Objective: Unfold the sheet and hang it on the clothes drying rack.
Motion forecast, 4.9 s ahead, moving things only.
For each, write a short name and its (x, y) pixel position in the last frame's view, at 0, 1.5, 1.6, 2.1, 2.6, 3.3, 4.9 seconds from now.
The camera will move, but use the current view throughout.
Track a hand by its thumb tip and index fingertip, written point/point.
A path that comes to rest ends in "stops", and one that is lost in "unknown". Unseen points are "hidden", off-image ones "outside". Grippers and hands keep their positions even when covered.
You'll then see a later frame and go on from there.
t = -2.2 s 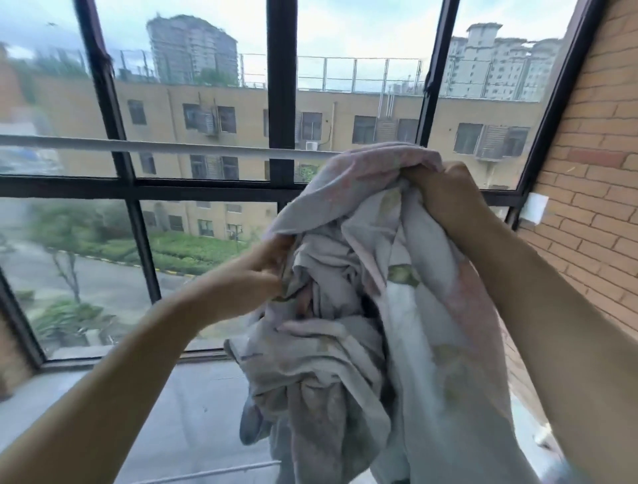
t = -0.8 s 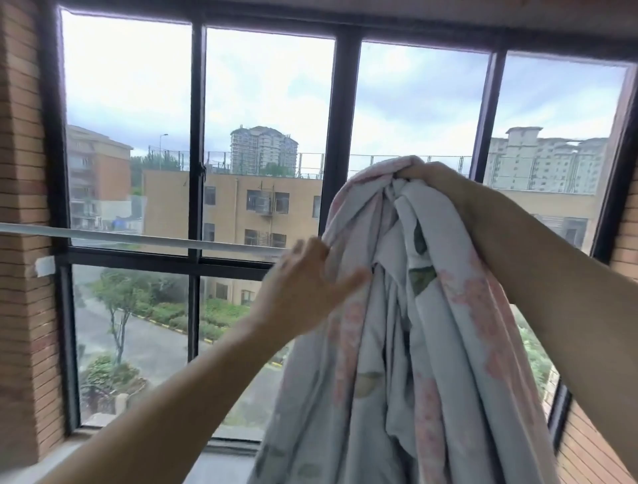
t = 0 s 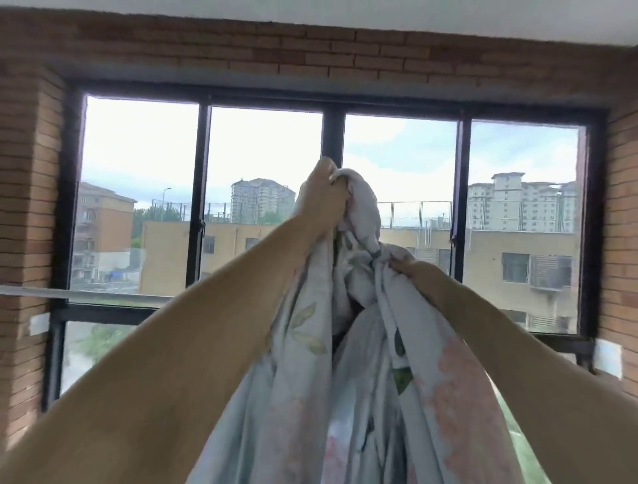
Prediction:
white floral bed sheet: (359, 349) (377, 379) (374, 376) (335, 379) (313, 359) (369, 363) (351, 362)
left hand: (341, 178)/(341, 182) (305, 241)/(297, 249) (313, 248)/(295, 258) (295, 234)/(294, 240) (283, 215)/(272, 224) (360, 266)/(357, 234) (279, 237)/(277, 227)
right hand: (385, 262)/(375, 267) (412, 266)/(435, 262) (424, 240)/(423, 250) (372, 284)/(386, 264) (357, 287)/(363, 295) (401, 232)/(414, 232) (486, 263)/(476, 271)

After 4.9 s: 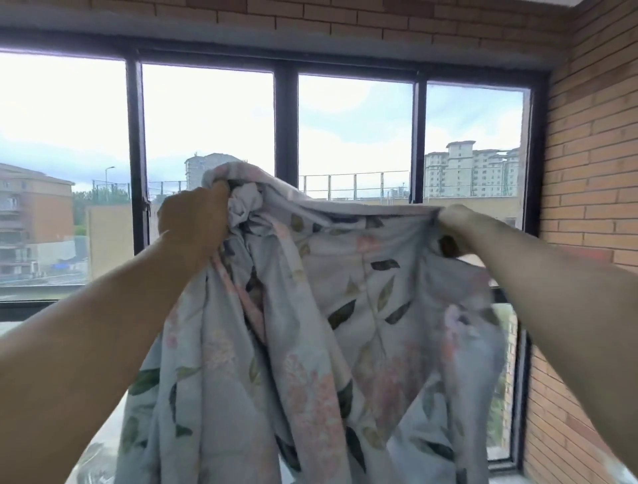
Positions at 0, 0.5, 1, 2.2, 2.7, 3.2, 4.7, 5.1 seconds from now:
white floral bed sheet: (309, 334) (265, 325) (321, 329) (306, 332) (302, 316) (329, 301) (318, 341) (326, 346)
left hand: (219, 206)/(216, 195) (235, 173)/(232, 148) (199, 221)/(196, 209) (271, 285)/(271, 277) (271, 248)/(263, 261) (307, 238)/(300, 245) (283, 271)/(282, 275) (283, 270)/(285, 276)
right hand: (440, 222)/(431, 230) (286, 322)/(296, 315) (367, 192)/(372, 191) (395, 226)/(397, 236) (366, 183)/(376, 164) (335, 210)/(338, 201) (308, 290)/(303, 270) (276, 341)/(280, 333)

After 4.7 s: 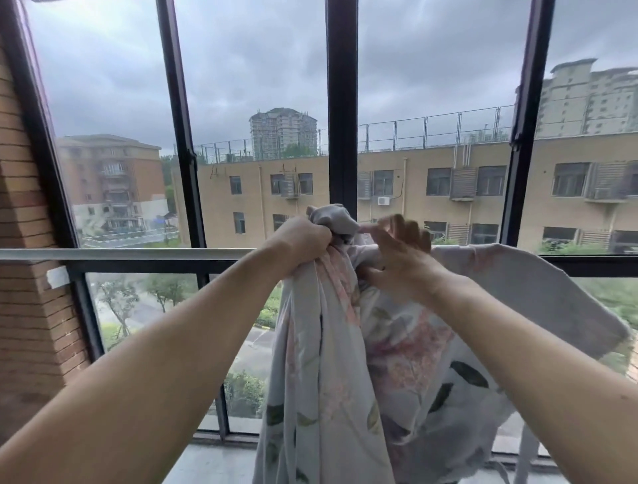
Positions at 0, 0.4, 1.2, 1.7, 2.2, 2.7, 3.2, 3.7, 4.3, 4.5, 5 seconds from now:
white floral bed sheet: (379, 344) (391, 360) (375, 423) (339, 411) (254, 452) outside (58, 448) (35, 393) (116, 367) (112, 382) (30, 388)
left hand: (327, 238)/(326, 242) (327, 235)/(331, 244) (332, 314)/(302, 289) (290, 348)/(296, 358) (274, 237)/(273, 225) (220, 217)/(229, 241) (28, 317)/(75, 346) outside/(24, 340) (88, 251)/(102, 257) (95, 238)/(113, 245) (51, 221)/(59, 253)
right hand: (364, 266)/(359, 236) (309, 353)/(320, 331) (346, 252)/(342, 259) (308, 218)/(307, 223) (320, 338)/(372, 347) (290, 383)/(285, 403) (107, 93)/(73, 123) (125, 108)/(101, 132) (103, 208)/(139, 219) (12, 316)/(118, 312) (50, 224)/(48, 253)

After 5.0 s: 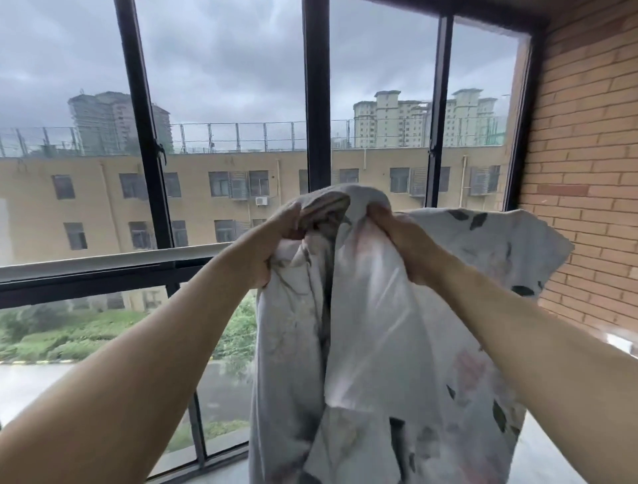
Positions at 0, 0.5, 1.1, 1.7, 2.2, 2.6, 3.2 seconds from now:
white floral bed sheet: (384, 334) (337, 314) (333, 324) (320, 318) (296, 319) (332, 329) (302, 352)
left hand: (308, 208)/(316, 236) (306, 276)/(297, 273) (238, 225)/(249, 248) (252, 279)/(257, 273) (232, 265)/(243, 275) (236, 266)/(248, 265) (225, 240)/(222, 211)
right hand: (369, 205)/(354, 230) (296, 164)/(285, 162) (272, 254)/(283, 253) (272, 174)/(266, 184) (220, 201)/(223, 217) (232, 335)/(251, 334) (244, 316)/(264, 299)

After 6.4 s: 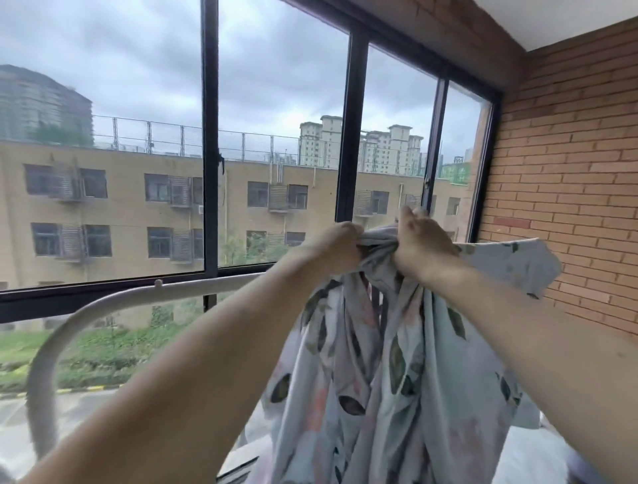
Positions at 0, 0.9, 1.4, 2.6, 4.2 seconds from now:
white floral bed sheet: (404, 349) (382, 361) (378, 360) (355, 357) outside
left hand: (358, 249)/(357, 248) (246, 240)/(232, 233) (300, 226)/(308, 233) (256, 194)/(263, 181) outside/(28, 395)
right hand: (409, 239)/(401, 220) (381, 260)/(375, 260) (367, 251)/(364, 241) (294, 261)/(303, 262) (160, 292)/(168, 259)

